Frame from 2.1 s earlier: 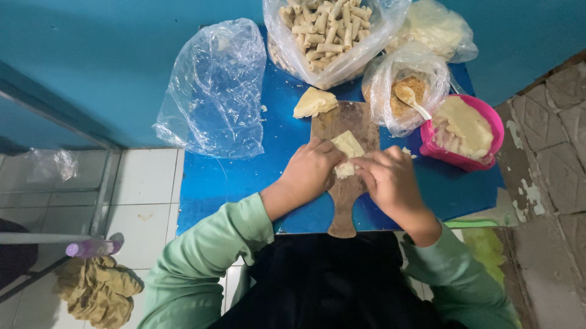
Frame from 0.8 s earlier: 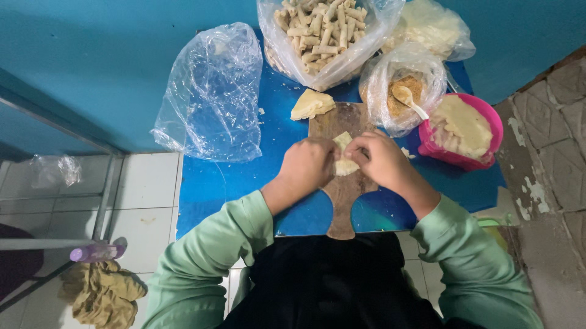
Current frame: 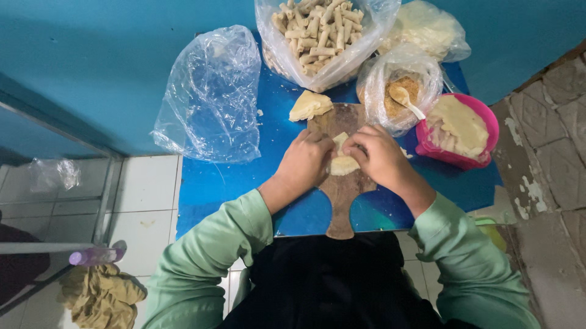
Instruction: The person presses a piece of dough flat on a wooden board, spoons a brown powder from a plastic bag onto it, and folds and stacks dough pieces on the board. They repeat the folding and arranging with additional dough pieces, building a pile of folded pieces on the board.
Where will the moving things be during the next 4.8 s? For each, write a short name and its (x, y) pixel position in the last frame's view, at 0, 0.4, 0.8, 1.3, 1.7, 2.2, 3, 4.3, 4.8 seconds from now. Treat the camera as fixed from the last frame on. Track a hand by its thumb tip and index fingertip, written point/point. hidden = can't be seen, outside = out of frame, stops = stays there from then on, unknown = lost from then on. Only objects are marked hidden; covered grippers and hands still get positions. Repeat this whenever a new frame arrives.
white plastic spoon: (407, 101) (407, 101) (407, 101) (407, 101) (407, 101) (412, 88) (414, 93) (394, 131) (416, 107)
thin dough wrapper: (341, 145) (340, 143) (339, 142) (352, 114) hidden hidden hidden hidden hidden
thin dough wrapper: (343, 166) (343, 166) (343, 166) (343, 166) (343, 166) (343, 166) (343, 166) (343, 166) (344, 155)
left hand: (330, 156)/(331, 150) (328, 153)/(328, 151) (330, 156)/(328, 138) (333, 155)/(327, 139) (332, 150)/(327, 146) (330, 150)/(325, 146) (327, 149)/(323, 147) (329, 159)/(323, 151) (331, 156)/(329, 145)
right hand: (347, 151)/(348, 148) (344, 150)/(346, 147) (347, 149)/(341, 143) (363, 103)/(358, 101) (402, 109)/(407, 88) (419, 89)/(424, 86) (437, 88)/(434, 88) (427, 139)/(420, 133) (367, 160)/(372, 156)

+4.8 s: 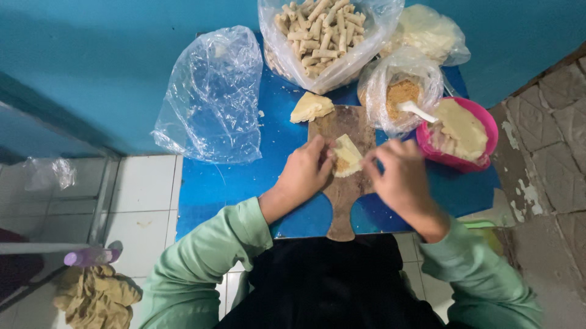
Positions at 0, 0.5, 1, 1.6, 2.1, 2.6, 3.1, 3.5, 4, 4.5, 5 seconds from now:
thin dough wrapper: (346, 156) (344, 156) (342, 154) (345, 149) (343, 146) (342, 147) (342, 144) (340, 144) (335, 141) (335, 93) hidden
left hand: (331, 157)/(330, 147) (336, 162)/(338, 150) (332, 169)/(339, 160) (339, 164)/(337, 158) (333, 158)/(335, 155) (330, 153)/(329, 154) (331, 155)/(333, 150) (329, 156)/(328, 144) (326, 143)/(324, 137) (329, 149)/(324, 144) (330, 144)/(324, 142)
right hand: (367, 162)/(372, 158) (354, 162)/(361, 155) (355, 168)/(354, 159) (351, 170)/(354, 163) (353, 160)/(347, 155) (347, 156)/(347, 151) (346, 153)/(347, 151) (347, 149)/(346, 146) (350, 148)/(341, 139) (352, 98)/(348, 81) (422, 121)/(431, 104)

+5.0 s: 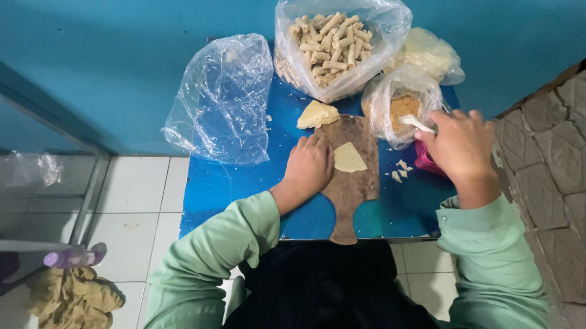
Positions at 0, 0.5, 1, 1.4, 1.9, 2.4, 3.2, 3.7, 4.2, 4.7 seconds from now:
white plastic spoon: (417, 123) (413, 112) (423, 100) (417, 108) (416, 111) (382, 146) (378, 146) (410, 116) stops
left hand: (331, 152)/(325, 149) (331, 151)/(326, 151) (330, 153)/(328, 154) (332, 156)/(328, 153) (330, 155)/(327, 152) (329, 157)/(328, 153) (331, 159)/(328, 152) (332, 159)/(336, 150) (335, 164)/(341, 149) (334, 168)/(338, 162)
right hand: (419, 135)/(428, 119) (421, 115)/(421, 110) (428, 96)/(428, 98) (433, 98)/(429, 97) (440, 104)/(433, 105) (409, 141)/(403, 139) (405, 145)/(398, 142) (399, 138)/(403, 127) (354, 163)/(360, 155) (357, 161)/(354, 152)

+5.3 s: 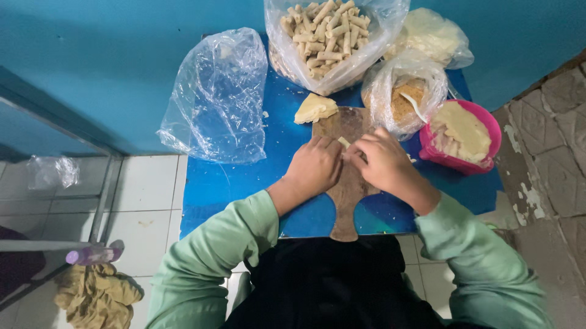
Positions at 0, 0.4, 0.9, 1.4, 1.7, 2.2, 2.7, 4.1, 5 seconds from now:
wooden cutting board: (346, 167) (346, 167) (346, 167) (346, 167) (346, 167) (346, 167) (346, 167) (342, 165) (347, 181)
stack of dough wrappers: (316, 109) (316, 109) (316, 109) (316, 109) (316, 109) (316, 109) (316, 109) (320, 107) (337, 145)
thin dough wrapper: (344, 148) (343, 149) (341, 145) (339, 146) (339, 144) (339, 138) (341, 132) hidden hidden
left hand: (341, 158)/(337, 153) (334, 152)/(336, 150) (333, 145)/(330, 145) (333, 150)/(333, 145) (334, 148)/(329, 142) (329, 144)/(332, 138) (333, 144)/(337, 121) (321, 121)/(310, 106) (328, 157)/(323, 147)
right hand: (353, 159)/(352, 155) (351, 152)/(348, 147) (343, 150)/(349, 146) (349, 145)/(346, 144) (347, 144)/(346, 142) (350, 142)/(343, 135) (353, 137)/(345, 118) (352, 136)/(355, 113) (327, 209)/(312, 185)

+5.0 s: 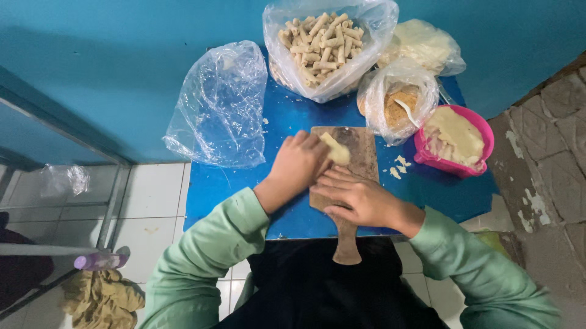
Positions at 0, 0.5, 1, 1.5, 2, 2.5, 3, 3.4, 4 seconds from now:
stack of dough wrappers: (335, 150) (329, 154) (331, 139) (330, 140) (330, 144) (309, 127) (312, 127) (310, 126) (324, 134)
thin dough wrapper: hidden hidden hidden hidden hidden (336, 134) (360, 121) (337, 140) (335, 152)
left hand: (327, 162)/(321, 152) (328, 160)/(310, 149) (319, 136)/(328, 126) (321, 148)/(331, 126) (329, 147)/(332, 129) (301, 135)/(293, 116) (305, 134)/(296, 115) (303, 133)/(295, 113) (318, 138)/(315, 119)
right hand: (325, 212)/(311, 189) (363, 142)/(347, 135) (332, 153)/(336, 141) (335, 147)/(335, 139) (340, 144)/(338, 138) (347, 139)/(346, 136) (370, 114)/(374, 115) (338, 151)/(339, 148) (338, 148)/(343, 138)

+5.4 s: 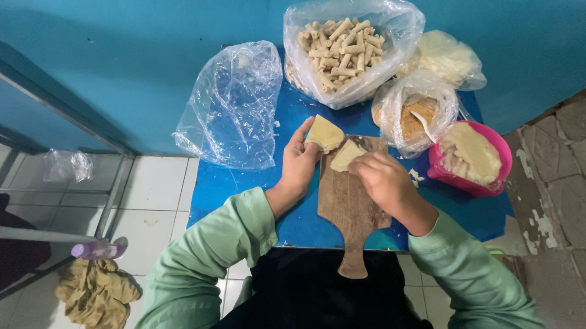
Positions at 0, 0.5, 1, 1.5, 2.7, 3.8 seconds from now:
stack of dough wrappers: (324, 134) (343, 146) (334, 143) (328, 138) (353, 151) (332, 140)
thin dough wrapper: hidden hidden (385, 130) (349, 157) (349, 176) (349, 176)
left hand: (317, 144)/(313, 120) (335, 159)/(337, 132) (332, 147)/(328, 126) (326, 144)/(319, 122) (350, 169)/(346, 128) (326, 152)/(314, 119)
right hand: (360, 174)/(351, 166) (350, 170)/(356, 153) (388, 141)/(394, 139) (356, 178)/(357, 173) (359, 165)/(361, 160) (359, 176)/(362, 172)

